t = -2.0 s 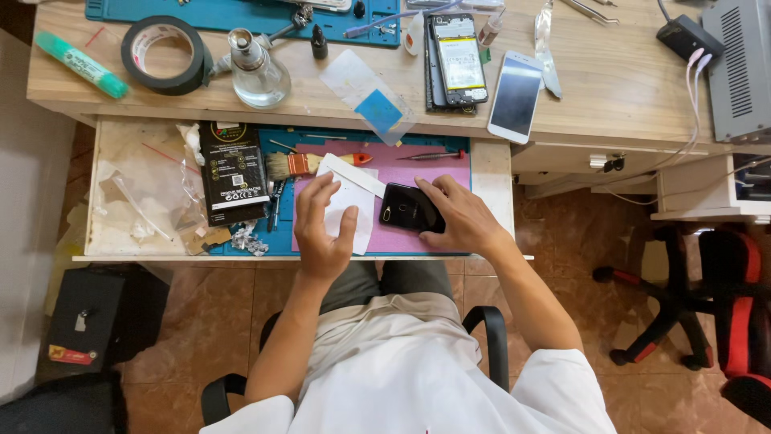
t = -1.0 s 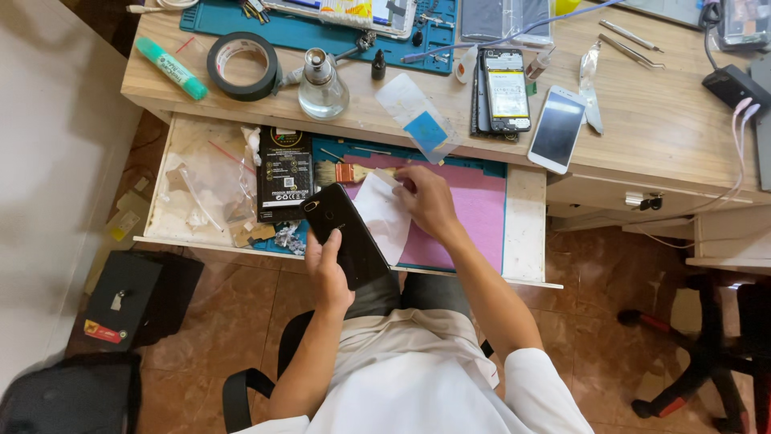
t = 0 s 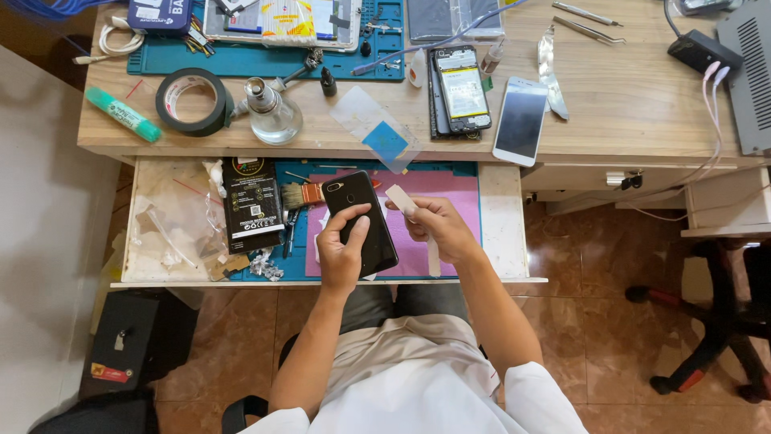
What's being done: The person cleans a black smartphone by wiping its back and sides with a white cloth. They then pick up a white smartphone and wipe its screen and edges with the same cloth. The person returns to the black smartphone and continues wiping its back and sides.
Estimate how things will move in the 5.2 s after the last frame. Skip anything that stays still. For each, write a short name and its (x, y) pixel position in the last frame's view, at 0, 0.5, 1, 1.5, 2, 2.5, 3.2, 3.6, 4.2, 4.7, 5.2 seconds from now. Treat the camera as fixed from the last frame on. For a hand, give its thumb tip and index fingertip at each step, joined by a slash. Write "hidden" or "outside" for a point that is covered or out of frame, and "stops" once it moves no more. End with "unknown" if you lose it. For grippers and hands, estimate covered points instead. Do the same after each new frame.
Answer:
black smartphone: (359, 224) (364, 225) (383, 236) (377, 235) (412, 242) (397, 228) (389, 226) (384, 226) (376, 225) (364, 225) (359, 226)
long thin white strip: (420, 225) (435, 222) (440, 193) (435, 196) (475, 200) (444, 237) (424, 239) (418, 237) (435, 256) (423, 266) (419, 267)
left hand: (365, 217)/(367, 205) (368, 218)/(370, 207) (386, 228)/(398, 228) (390, 234)/(391, 237) (421, 244)/(412, 220) (403, 219)/(413, 218) (403, 226)/(401, 225) (393, 231)/(391, 233) (379, 225)/(330, 182) (380, 222)/(357, 209) (378, 224)/(349, 211)
right hand: (404, 211)/(398, 212) (410, 198)/(415, 204) (473, 156)/(439, 149) (417, 196)/(413, 194) (459, 204)/(462, 200) (436, 236)/(428, 259) (419, 237)/(419, 237) (412, 237)/(410, 221) (427, 224)/(418, 226) (399, 228)/(400, 232) (394, 225)/(394, 229)

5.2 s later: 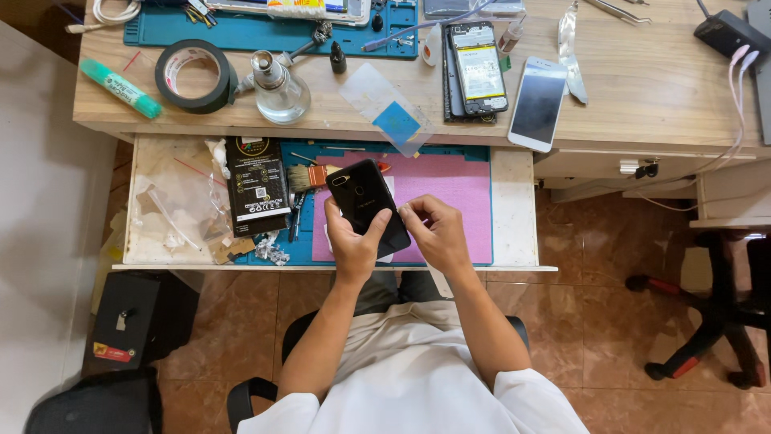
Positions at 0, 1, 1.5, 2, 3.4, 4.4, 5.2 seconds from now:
long thin white strip: (428, 253) (421, 251) (426, 254) (425, 255) (428, 252) (419, 233) (439, 253)
left hand: (387, 208)/(357, 195) (394, 211)/(365, 199) (399, 215)/(374, 202) (399, 219)/(374, 203) (395, 206)/(373, 197) (394, 215)/(394, 201) (390, 217)/(391, 216)

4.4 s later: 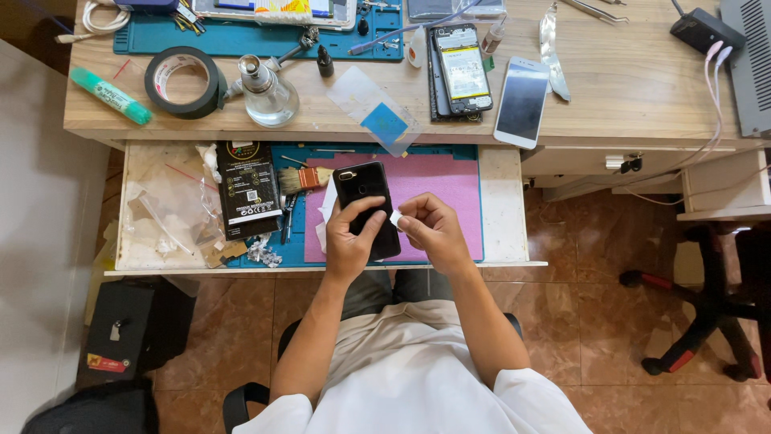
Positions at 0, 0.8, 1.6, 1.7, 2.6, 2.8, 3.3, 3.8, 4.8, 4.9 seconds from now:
black smartphone: (366, 211) (371, 215) (361, 210) (361, 210) (359, 212) (362, 213) (366, 215) (369, 214) (382, 229) (382, 229)
long thin white strip: (410, 231) (430, 250) (417, 261) (417, 261) (411, 258) (411, 250) (415, 256) (417, 238) (427, 215) (427, 214)
left hand: (384, 214)/(383, 199) (380, 215)/(381, 215) (374, 206)/(340, 179) (373, 207)/(340, 180) (374, 208)/(336, 184) (376, 209)/(339, 186) (382, 211)/(345, 187) (385, 210)/(351, 183) (396, 237)/(370, 209) (395, 237)/(369, 209)
right hand: (400, 218)/(401, 208) (405, 215)/(402, 219) (397, 213)/(397, 219) (396, 212)/(397, 218) (394, 214)/(394, 220) (395, 213)/(394, 218) (399, 215)/(397, 221) (403, 215)/(403, 221) (417, 204)/(414, 207) (418, 204)/(415, 207)

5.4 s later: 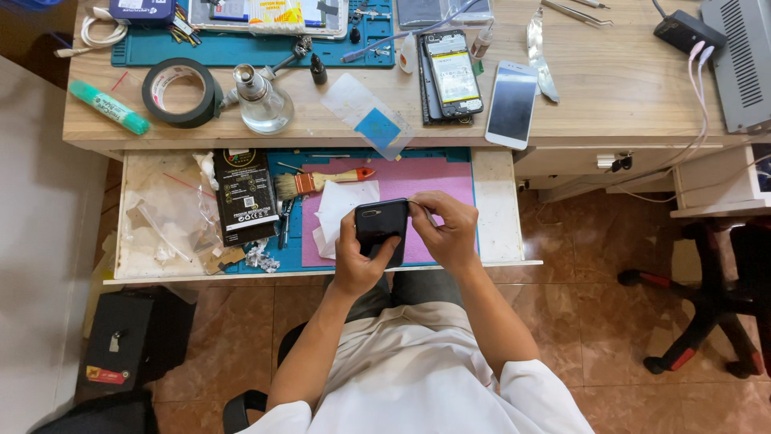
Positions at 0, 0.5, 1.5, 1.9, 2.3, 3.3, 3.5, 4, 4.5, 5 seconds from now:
long thin white strip: (424, 215) (428, 214) (431, 217) (430, 216) (429, 217) (427, 219) (427, 219) (424, 220) (416, 221) (432, 199)
left hand: (393, 238)/(368, 208) (396, 239)/(373, 210) (392, 241)/(372, 209) (392, 245)/(375, 213) (391, 245)/(377, 213) (392, 243)/(384, 211) (395, 246)/(391, 211) (397, 246)/(396, 212) (394, 246)/(399, 214) (377, 240)/(374, 192)

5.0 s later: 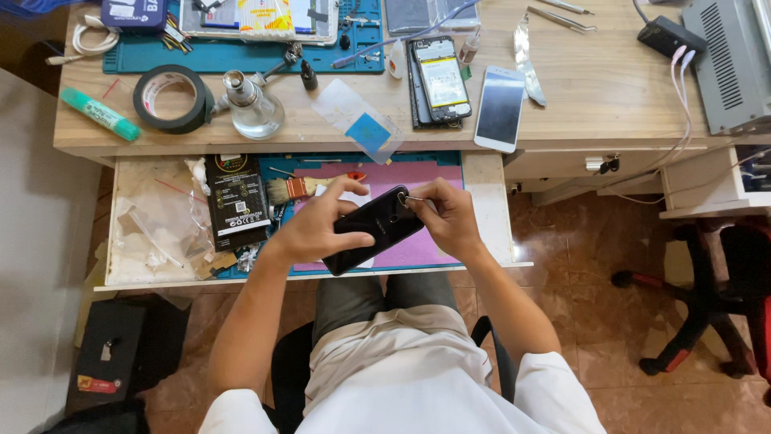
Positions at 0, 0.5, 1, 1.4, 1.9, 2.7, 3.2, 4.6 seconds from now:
black smartphone: (372, 230) (337, 200) (349, 205) (351, 208) (349, 208) (360, 215) (350, 212) (348, 217)
long thin white strip: (423, 203) (404, 245) (411, 252) (410, 250) (413, 251) (397, 227) (400, 230) (400, 233)
left hand: (368, 244)/(366, 196) (342, 187)/(324, 175) (359, 193)/(336, 177) (360, 198)/(337, 179) (357, 203)/(299, 170) (372, 217)/(375, 218) (362, 209)/(326, 178) (361, 214)/(327, 186)
right hand: (410, 201)/(413, 200) (387, 236)/(384, 235) (391, 215)/(391, 219) (391, 215)/(391, 223) (392, 212)/(391, 217) (378, 234)/(381, 201) (392, 221)/(390, 214) (387, 225)/(385, 226)

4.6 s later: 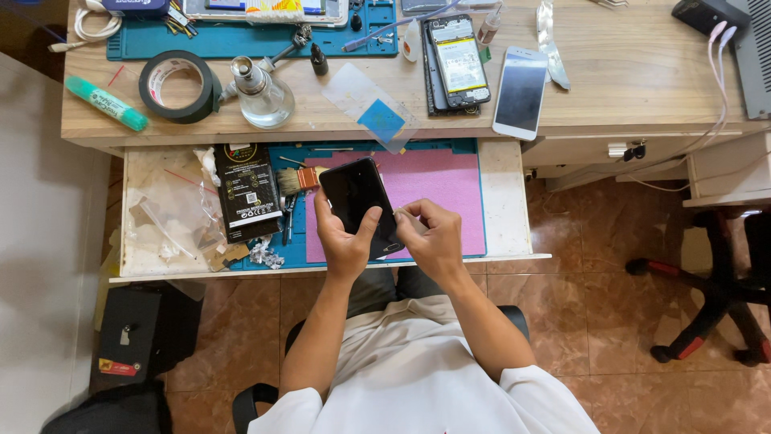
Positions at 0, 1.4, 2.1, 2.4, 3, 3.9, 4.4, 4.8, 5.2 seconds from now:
black smartphone: (361, 209) (365, 211) (367, 214) (369, 214) (385, 227) (366, 207) (371, 175) (375, 194) (379, 193)
long thin white strip: (414, 224) (417, 222) (417, 226) (418, 224) (422, 205) (393, 193) (396, 172) (409, 198) (408, 197)
left hand: (374, 206)/(339, 176) (380, 211)/(345, 179) (384, 211)/(346, 183) (388, 211)/(348, 186) (400, 227)/(367, 198) (378, 205)/(365, 182) (385, 173)/(381, 173) (380, 190)/(381, 197) (377, 183)/(385, 195)
right hand: (400, 216)/(399, 217) (402, 213)/(400, 219) (404, 213)/(403, 221) (404, 209)/(401, 218) (410, 191)/(409, 201) (388, 196)/(383, 193) (394, 177)/(386, 159) (401, 202)/(401, 189) (394, 212)/(399, 182)

